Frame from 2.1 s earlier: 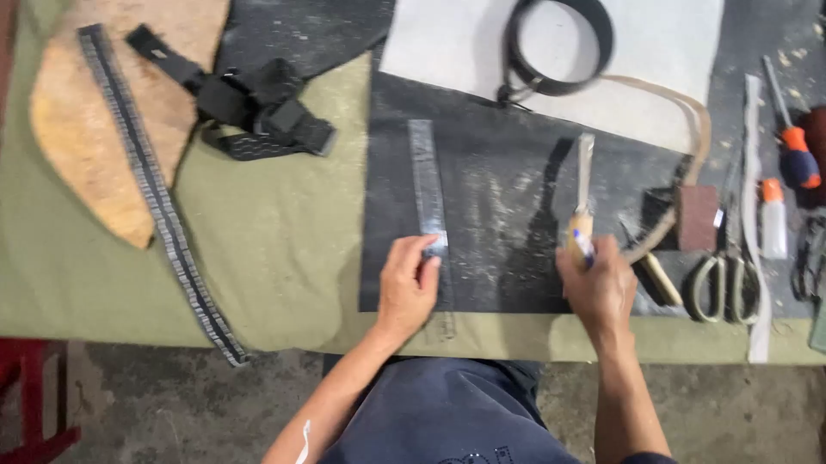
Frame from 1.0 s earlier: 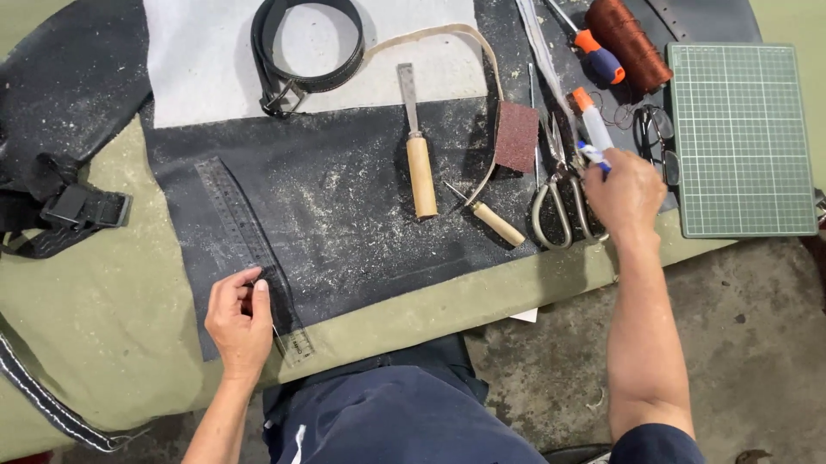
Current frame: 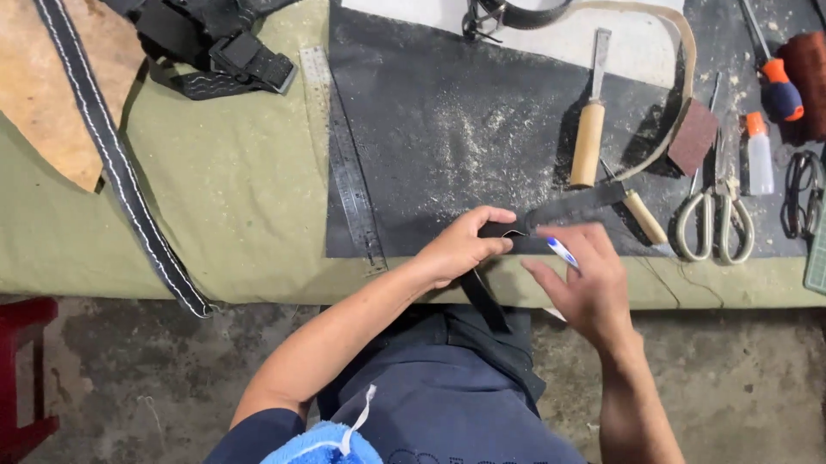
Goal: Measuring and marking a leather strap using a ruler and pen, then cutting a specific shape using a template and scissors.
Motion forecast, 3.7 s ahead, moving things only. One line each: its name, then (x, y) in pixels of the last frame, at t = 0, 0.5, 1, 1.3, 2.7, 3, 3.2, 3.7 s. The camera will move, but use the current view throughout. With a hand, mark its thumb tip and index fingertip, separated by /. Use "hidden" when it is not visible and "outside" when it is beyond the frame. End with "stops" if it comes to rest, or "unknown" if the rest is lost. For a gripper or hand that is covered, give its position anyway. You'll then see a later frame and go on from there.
white and blue pen: (563, 253) (568, 230) (615, 103) (509, 177) (706, 123) (673, 122) (669, 119) (639, 139)
black leather strap with pale backing and loose thread: (519, 229) (509, 236) (432, 217) (418, 198) (620, 133) (588, 138) (584, 136) (556, 155)
left hand: (511, 244)/(514, 214) (479, 229)/(473, 256) (447, 214)/(448, 225) (431, 199)/(452, 184) unknown
right hand: (529, 258)/(538, 231) (558, 231)/(551, 226) (581, 125)/(582, 136) (492, 190)/(470, 202) (667, 105)/(652, 105) (625, 114)/(620, 109) (620, 112)/(624, 102) (594, 131)/(593, 124)

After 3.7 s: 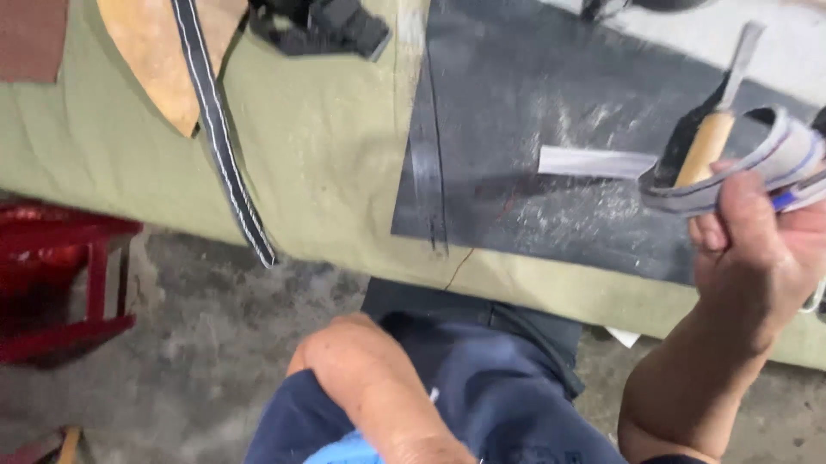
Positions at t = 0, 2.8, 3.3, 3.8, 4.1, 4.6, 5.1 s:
white and blue pen: (796, 196) (684, 140) (603, 152) (634, 147) (681, 152) outside (810, 147)
black leather strap with pale backing and loose thread: (684, 198) (556, 68) (456, 122) (459, 137) (485, 134) (609, 114) (590, 144)
left hand: outside outside (523, 142)/(543, 134) (514, 165)/(533, 150) (484, 147)/(511, 142) (306, 105)/(320, 111) (403, 131)/(427, 64)
right hand: (736, 174)/(736, 165) (601, 131)/(612, 86) (554, 139)/(555, 132) (580, 136)/(582, 130) (624, 137)/(625, 135) (801, 93)/(824, 88) (675, 151)/(701, 121)

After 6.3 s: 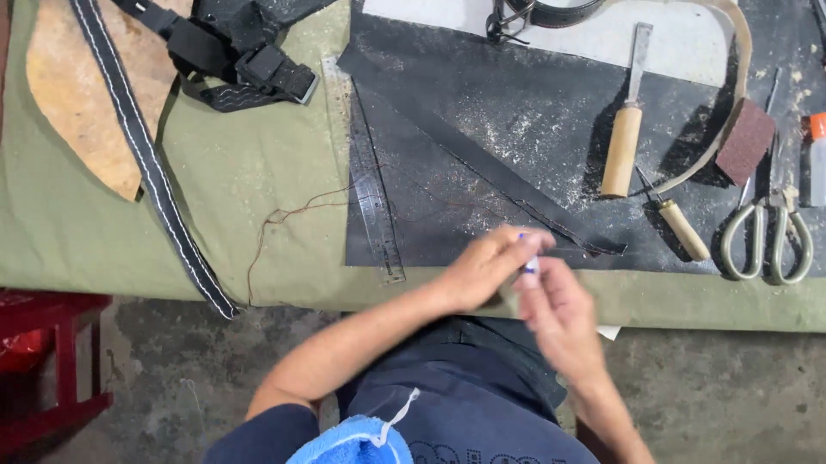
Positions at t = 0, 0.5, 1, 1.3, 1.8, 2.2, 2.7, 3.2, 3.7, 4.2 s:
clear plastic ruler: (364, 170) (364, 170) (364, 170) (364, 170) (368, 178) (378, 249) (500, 309) (538, 344) (585, 361) (653, 331)
white and blue pen: (529, 262) (372, 215) (374, 216) (376, 218) (362, 232) (357, 290) (490, 356) (446, 283) (424, 293) (325, 252)
left hand: (533, 229)/(539, 242) (404, 221)/(378, 208) (405, 222)/(371, 196) (406, 221)/(373, 192) (401, 231)/(380, 203) (391, 288)/(391, 266) (532, 372)/(538, 363) (473, 306)/(466, 254) (469, 283)/(479, 279) (322, 251)/(345, 219)
right hand: (534, 278)/(521, 276) (582, 336)/(582, 339) (599, 316)/(608, 322) (603, 321)/(621, 319) (613, 326)/(622, 317) (612, 331)/(606, 320) (549, 334)/(500, 316) (536, 342)/(538, 361) (599, 373)/(612, 392) (686, 350)/(687, 364)

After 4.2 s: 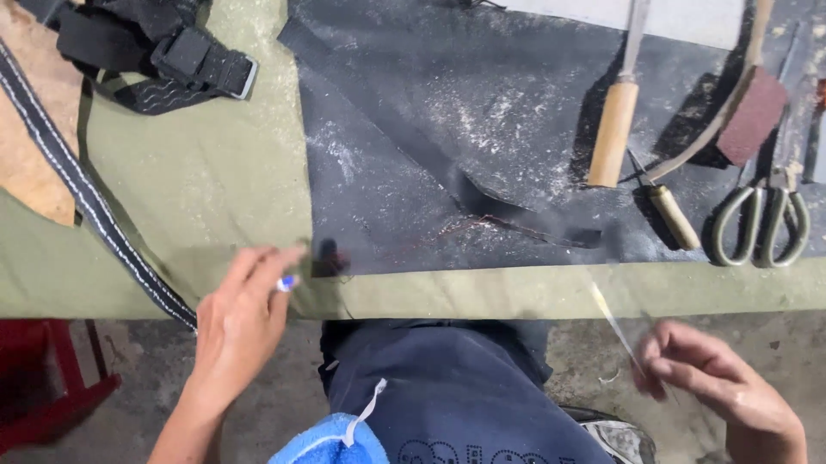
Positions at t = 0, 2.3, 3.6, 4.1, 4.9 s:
clear plastic ruler: (626, 342) hidden (541, 171) (459, 203) (459, 203)
white and blue pen: (283, 285) hidden (215, 100) (389, 236) (472, 284)
black leather strap with pale backing and loose thread: (432, 161) (232, 86) (393, 164) (411, 172) (411, 172)
left hand: (280, 282)/(301, 247) outside (253, 115)/(251, 73) (385, 203)/(415, 196) (473, 290)/(485, 265)
right hand: (657, 363)/(657, 375) (396, 190)/(413, 141) (546, 225)/(571, 187) (452, 261)/(450, 241) (482, 294)/(460, 290)

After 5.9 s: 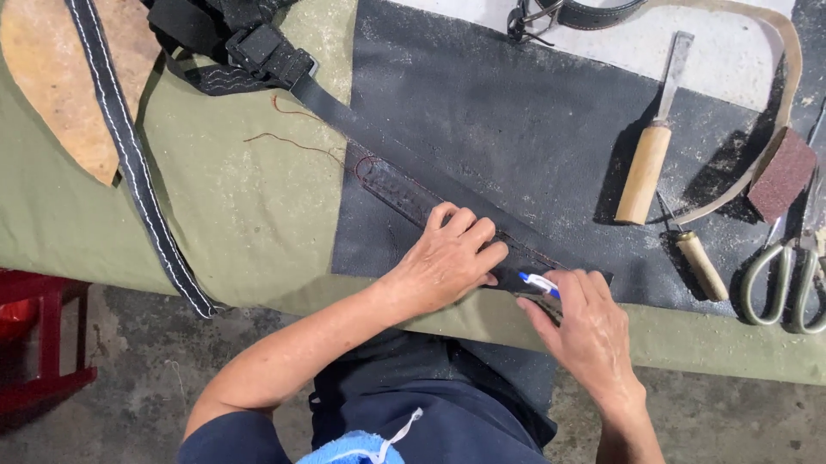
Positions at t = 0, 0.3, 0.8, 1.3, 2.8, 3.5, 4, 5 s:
clear plastic ruler: (465, 238) (512, 301) (596, 252) (591, 171) (597, 188) (597, 188) (584, 184) (464, 179)
white and blue pen: (542, 285) (596, 346) (702, 326) (671, 240) (639, 351) (758, 325) (652, 251) (587, 168)
black leather strap with pale backing and loose thread: (441, 188) (441, 188) (448, 193) (438, 197) (499, 233) (517, 218) (513, 213) (511, 211)
left hand: (491, 275)/(484, 255) (428, 253)/(423, 240) (465, 243)/(473, 221) (559, 301)/(561, 271) (409, 130)/(399, 124) (391, 122)/(378, 96) (416, 154)/(386, 115) (416, 154)/(409, 154)
right hand: (524, 302)/(550, 284) (586, 353)/(581, 342) (654, 325)/(651, 320) (634, 241)/(656, 244) (611, 360)/(598, 351) (709, 322)/(728, 329) (648, 248)/(642, 241) (558, 138)/(530, 156)

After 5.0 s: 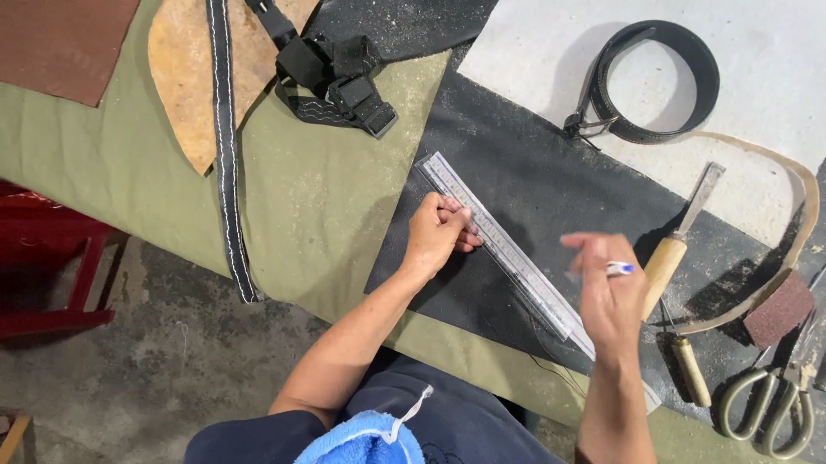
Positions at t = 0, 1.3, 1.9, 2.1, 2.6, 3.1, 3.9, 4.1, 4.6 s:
clear plastic ruler: (501, 245) (490, 239) (492, 241) (492, 244) (496, 241) (498, 242) (498, 244) (509, 245) (544, 249)
white and blue pen: (609, 269) (507, 218) (543, 248) (529, 235) (547, 262) (561, 282) (554, 294) (549, 293) (580, 308)
left hand: (464, 212)/(457, 210) (463, 210)/(457, 212) (464, 211)/(459, 214) (466, 213)/(460, 217) (466, 213)/(462, 216) (467, 213)/(462, 215) (470, 217)/(464, 214) (477, 213)/(471, 212) (447, 178)/(444, 167)
right hand: (591, 239)/(563, 244) (481, 193)/(475, 194) (540, 216)/(522, 236) (525, 208)/(507, 223) (529, 232)/(519, 258) (537, 247)/(531, 270) (529, 276)/(546, 268) (516, 292)/(540, 278) (550, 302)/(574, 292)

